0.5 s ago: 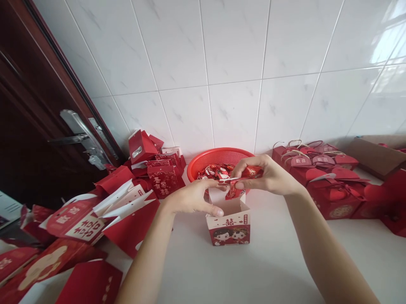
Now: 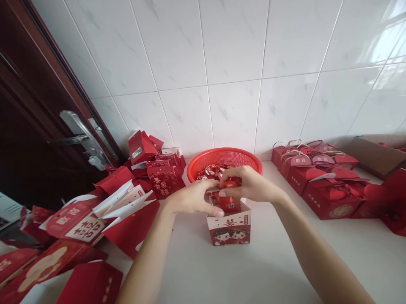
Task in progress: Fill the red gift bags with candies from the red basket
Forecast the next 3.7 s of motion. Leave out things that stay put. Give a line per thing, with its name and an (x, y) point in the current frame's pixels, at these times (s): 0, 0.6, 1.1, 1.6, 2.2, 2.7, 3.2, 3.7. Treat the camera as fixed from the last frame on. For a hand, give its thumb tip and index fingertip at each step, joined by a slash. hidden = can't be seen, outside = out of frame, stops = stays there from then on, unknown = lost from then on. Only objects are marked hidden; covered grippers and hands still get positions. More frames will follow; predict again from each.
red candy packet: (230, 199) (234, 207) hidden hidden hidden hidden hidden hidden
left hand: (225, 215)/(229, 188) (225, 215)/(228, 189) (225, 215)/(228, 191) (226, 216)/(227, 191) (229, 207)/(231, 188) (224, 197)/(224, 190) (224, 203)/(224, 202) (221, 199)/(220, 191)
right hand: (220, 195)/(225, 193) (220, 181)/(226, 185) (240, 176)/(243, 169) (225, 179)/(225, 177) (245, 199)/(238, 176) (239, 193)/(240, 197) (237, 195)/(247, 203) (240, 197)/(248, 204)

